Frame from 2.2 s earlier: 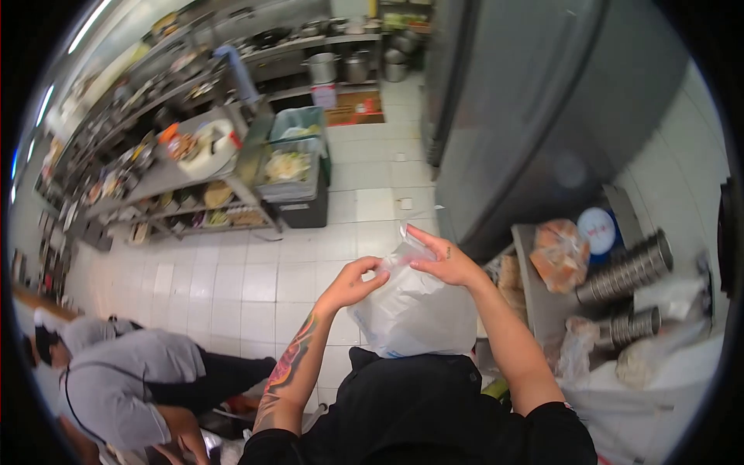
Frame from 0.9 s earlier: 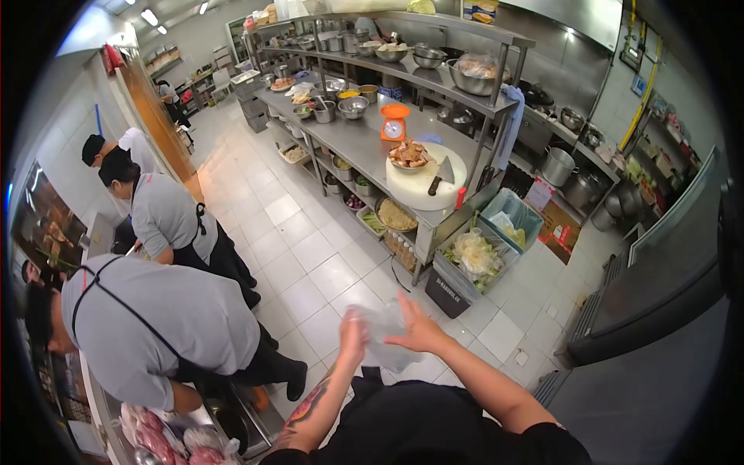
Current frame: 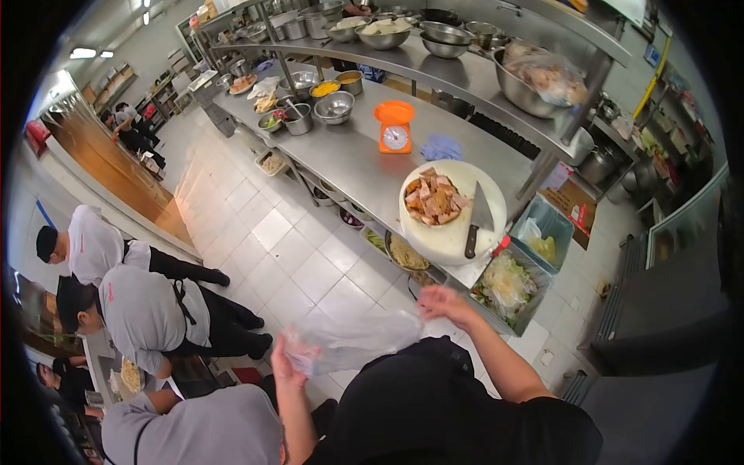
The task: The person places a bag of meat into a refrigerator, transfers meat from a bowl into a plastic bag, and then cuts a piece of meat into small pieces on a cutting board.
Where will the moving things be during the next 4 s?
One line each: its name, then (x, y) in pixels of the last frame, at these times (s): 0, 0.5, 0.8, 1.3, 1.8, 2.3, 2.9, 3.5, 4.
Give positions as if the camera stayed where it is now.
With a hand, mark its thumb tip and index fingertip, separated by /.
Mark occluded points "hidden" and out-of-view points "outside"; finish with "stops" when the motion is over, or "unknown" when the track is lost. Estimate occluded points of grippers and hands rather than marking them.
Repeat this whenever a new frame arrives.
clear plastic bag: (349, 339) (306, 188) (354, 150) (358, 149) (354, 146) (342, 132) (353, 138) (348, 145) (345, 150)
small steel bowl: (432, 200) (433, 199) (430, 198) (352, 177) (365, 163) (353, 138) (413, 133) (404, 157) (403, 155)
chopped meat pieces: (432, 198) (433, 195) (427, 193) (349, 171) (362, 159) (341, 131) (346, 134) (345, 140) (340, 150)
left hand: (282, 332)/(292, 324) (290, 186)/(278, 176) (323, 152)/(320, 145) (325, 153)/(325, 142) (326, 171)/(330, 157) (316, 131)/(329, 132) (328, 143)/(339, 144) (312, 149)/(319, 148) (314, 162)/(316, 161)
right hand: (430, 299)/(425, 294) (446, 223)/(451, 224) (442, 225)/(448, 222) (374, 191)/(378, 189) (371, 169)/(379, 169) (373, 135)/(370, 130) (417, 150)/(422, 152) (416, 163)/(421, 166) (393, 137)/(399, 122)

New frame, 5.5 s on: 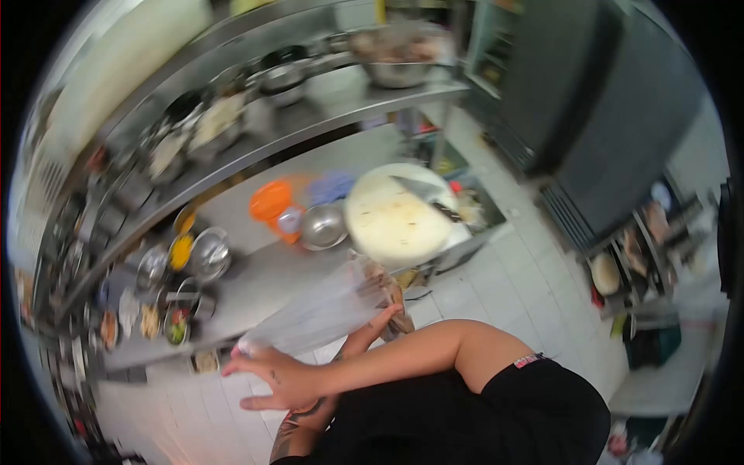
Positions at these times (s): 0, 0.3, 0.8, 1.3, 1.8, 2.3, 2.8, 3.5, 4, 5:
clear plastic bag: (343, 305) (489, 271) (565, 289) (594, 232) (585, 203) (578, 187) (589, 144) (596, 155) (570, 110) (531, 77)
grey refrigerator door: (544, 76) (544, 76) (544, 76) (544, 76) (544, 76) (544, 76) (544, 76) (559, 39) (517, 15) outside
left hand: (394, 308)/(390, 299) (503, 271)/(495, 245) (588, 277)/(588, 274) (592, 239)/(595, 236) (582, 224)/(589, 214) (579, 183)/(579, 180) (598, 152)/(603, 150) (581, 64)/(569, 54) (520, 45)/(513, 42) (471, 32)/(461, 29)
right hand: (250, 406)/(228, 373) (400, 354)/(387, 317) (607, 284)/(611, 276) (619, 234)/(612, 231) (586, 211)/(590, 213) (578, 181)/(576, 179) (589, 148)/(591, 147) (610, 155)/(598, 149) (577, 110)/(569, 112) (535, 77)/(533, 80)

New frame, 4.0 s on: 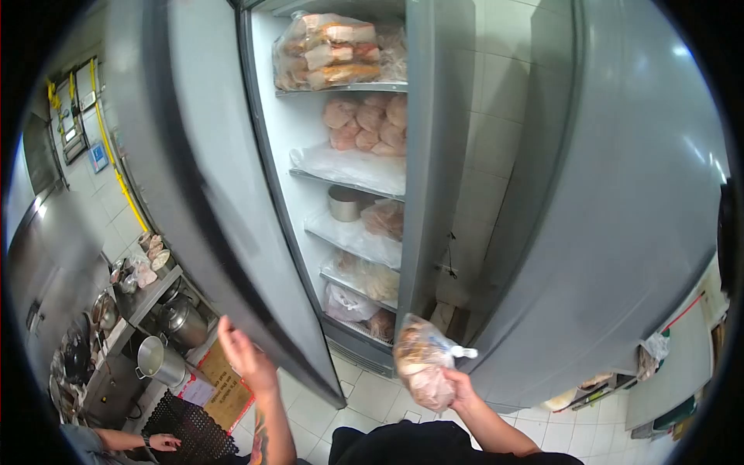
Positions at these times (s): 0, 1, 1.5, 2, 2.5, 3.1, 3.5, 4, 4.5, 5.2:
clear plastic bag: (427, 363) (317, 333) (290, 356) (316, 381) (351, 390) outside outside hidden hidden hidden
grey refrigerator door: (215, 198) (158, 186) (196, 401) stops
left hand: (239, 328)/(227, 314) (159, 332)/(147, 326) (264, 367)/(275, 354) (295, 409)/(301, 401) outside unknown
right hand: (443, 365)/(426, 355) (322, 336)/(324, 327) (302, 349)/(294, 322) (319, 369)/(308, 366) (356, 386)/(351, 393) outside outside unknown

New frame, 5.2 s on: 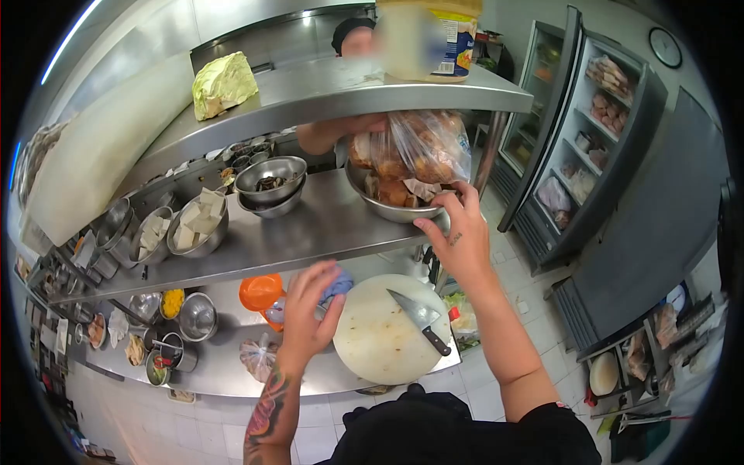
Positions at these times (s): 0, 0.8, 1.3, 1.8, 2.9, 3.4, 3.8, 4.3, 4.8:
large steel bowl of roast meat: (401, 189) (422, 264) (366, 336) (360, 330) (369, 275) (366, 272) (364, 271) stops
black-handled kitchen knife: (420, 319) (420, 319) (420, 319) (420, 319) (420, 319) (420, 319) (419, 316) (418, 313) (438, 312)
left hand: (337, 296)/(333, 270) (403, 329)/(394, 306) (358, 377)/(351, 370) (339, 350)/(339, 328) (326, 283)/(322, 275) (338, 270)/(338, 263) (344, 272)/(343, 265) (347, 284)/(347, 278) (372, 309)/(372, 305)
right hand: (424, 218)/(439, 201) (481, 295)/(483, 290) (407, 347)/(404, 339) (416, 343)/(412, 337) (387, 256)/(385, 257) (386, 246)/(388, 241) (381, 250)/(383, 242) (430, 341)/(432, 326) (447, 334)/(450, 323)

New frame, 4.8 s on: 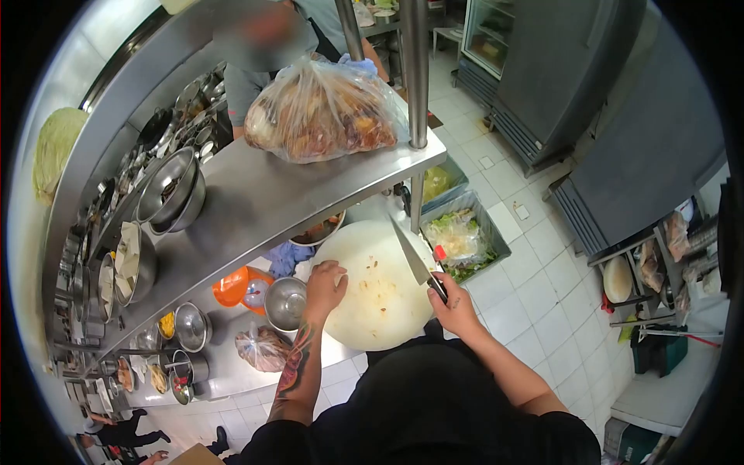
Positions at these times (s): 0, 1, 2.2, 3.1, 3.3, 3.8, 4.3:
black-handled kitchen knife: (416, 260) (406, 277) (391, 289) (465, 259) (490, 259) (493, 285) (385, 291)
chunk of roast meat: hidden hidden (361, 292) (321, 301) (340, 301) (359, 300) (353, 300)
left hand: (341, 272)/(341, 267) (317, 223)/(318, 204) (367, 299)/(352, 273) (314, 292)/(309, 281) (338, 292)/(327, 279) (367, 311)/(344, 277) (357, 307)/(343, 291)
right hand: (430, 288)/(431, 273) (425, 303)/(428, 288) (424, 307)/(423, 292) (484, 276)/(485, 261) (505, 249)/(508, 247) (496, 299)/(495, 301) (429, 309)/(428, 292)

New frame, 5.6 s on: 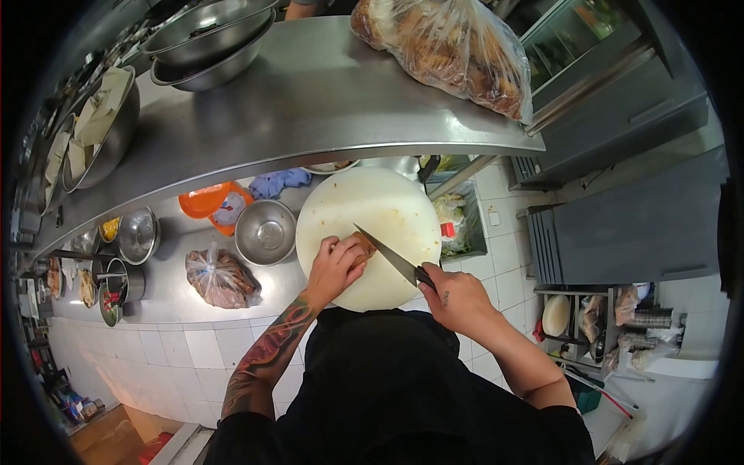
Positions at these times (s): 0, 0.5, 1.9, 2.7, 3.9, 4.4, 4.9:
black-handled kitchen knife: (395, 258) (395, 261) (364, 246) (380, 267) (368, 269) (374, 275) (360, 263)
chunk of roast meat: (359, 246) (357, 247) (354, 251) (352, 257) (345, 261) stops
left hand: (361, 263)/(362, 248) (360, 263)/(364, 249) (359, 264)/(359, 248) (354, 267)/(351, 251) (350, 270)/(351, 259) (349, 270)/(348, 260) (345, 271)/(344, 263)
right hand: (426, 281)/(432, 271) (427, 286)/(434, 275) (393, 268)/(401, 268) (410, 289)/(424, 287) (401, 292)/(413, 289) (395, 292)/(404, 290) (389, 286)/(403, 280)

